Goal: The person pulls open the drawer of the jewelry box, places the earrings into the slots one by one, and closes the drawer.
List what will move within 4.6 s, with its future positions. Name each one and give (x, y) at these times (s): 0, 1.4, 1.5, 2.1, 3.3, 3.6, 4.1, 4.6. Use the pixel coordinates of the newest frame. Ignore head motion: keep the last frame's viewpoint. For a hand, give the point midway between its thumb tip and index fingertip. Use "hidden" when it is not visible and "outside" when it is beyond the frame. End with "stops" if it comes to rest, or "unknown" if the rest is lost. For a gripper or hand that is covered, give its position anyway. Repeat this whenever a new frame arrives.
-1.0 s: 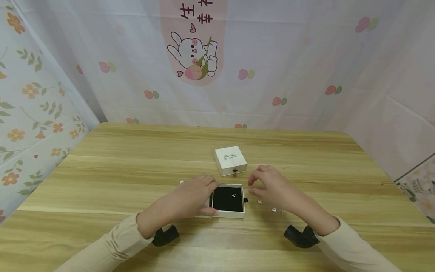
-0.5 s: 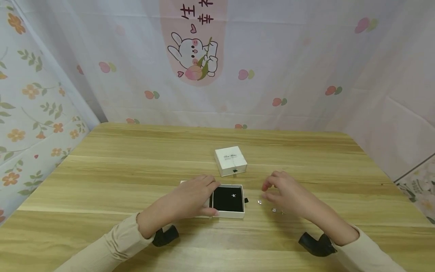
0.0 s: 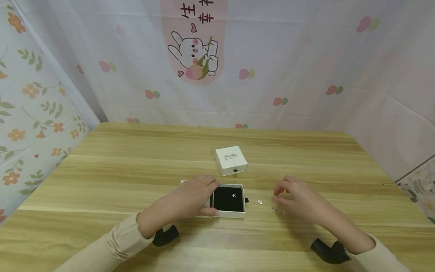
silver star earring: (283, 212) (282, 211) (282, 211) (282, 210) (253, 194) (243, 191) (230, 192) (223, 194)
right hand: (277, 199) (286, 214) (286, 214) (286, 210) (257, 195) (248, 193) (235, 193) (228, 195)

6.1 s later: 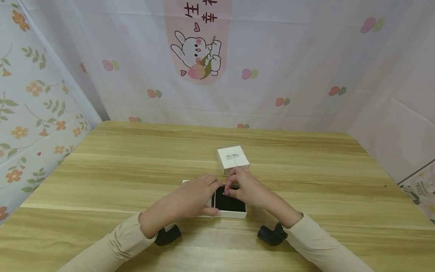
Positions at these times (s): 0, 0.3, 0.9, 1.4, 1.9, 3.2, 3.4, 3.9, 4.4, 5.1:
left hand: (223, 200) (223, 199) (223, 199) (223, 199) (223, 199) (223, 200) (224, 198) (212, 194) (205, 197) (206, 196)
right hand: (228, 195) (229, 196) (229, 196) (230, 196) (234, 186) (234, 200) stops

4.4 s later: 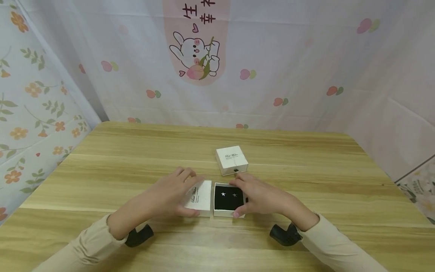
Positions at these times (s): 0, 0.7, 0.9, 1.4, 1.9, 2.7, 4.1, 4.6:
white drawer with black lining: (229, 199) (229, 200) (229, 199) (227, 199) (226, 199) (223, 199) (220, 198) (218, 198)
right hand: (234, 200) (233, 199) (233, 199) (231, 200) (230, 200) (225, 199) (220, 199) (217, 199)

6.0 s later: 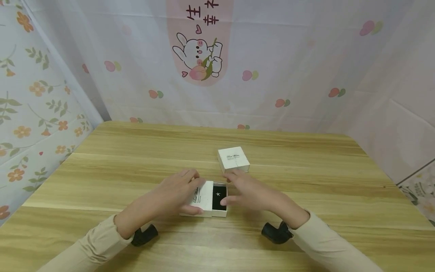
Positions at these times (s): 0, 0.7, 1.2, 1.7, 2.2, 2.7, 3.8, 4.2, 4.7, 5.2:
right hand: (224, 189) (232, 201) (234, 202) (231, 201) (228, 201) (225, 201) (219, 201) (219, 201) (217, 192) (213, 192)

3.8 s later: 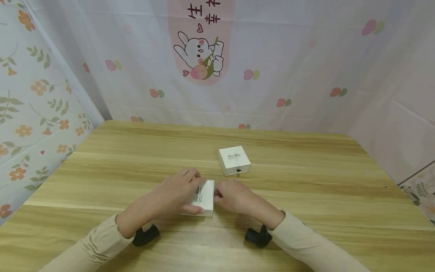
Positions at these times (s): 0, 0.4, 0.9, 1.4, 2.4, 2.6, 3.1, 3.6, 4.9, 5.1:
white jewelry box: (198, 197) (199, 198) (199, 198) (199, 198) (199, 197) (199, 194) (201, 191) (202, 189) (201, 177) (201, 176)
left hand: (207, 197) (208, 197) (208, 197) (207, 197) (204, 199) (204, 198) (201, 197) (199, 197) (196, 184) (196, 183)
right hand: (220, 200) (220, 201) (218, 192) (214, 192) (215, 199) (216, 201) (216, 202) (216, 200) (212, 189) (213, 188)

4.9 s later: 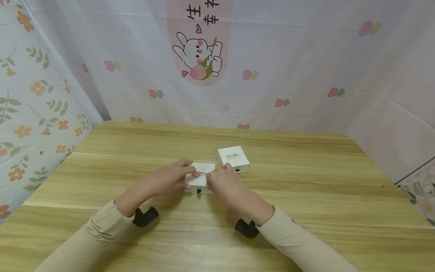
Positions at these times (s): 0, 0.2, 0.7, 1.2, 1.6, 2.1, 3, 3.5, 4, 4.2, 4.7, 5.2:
left hand: (195, 184) (195, 183) (195, 179) (196, 176) (195, 176) (196, 176) (214, 162) (228, 158) (229, 165) stops
right hand: (211, 189) (211, 188) (212, 184) (213, 182) (213, 181) (211, 181) (228, 159) (240, 156) (243, 167) stops

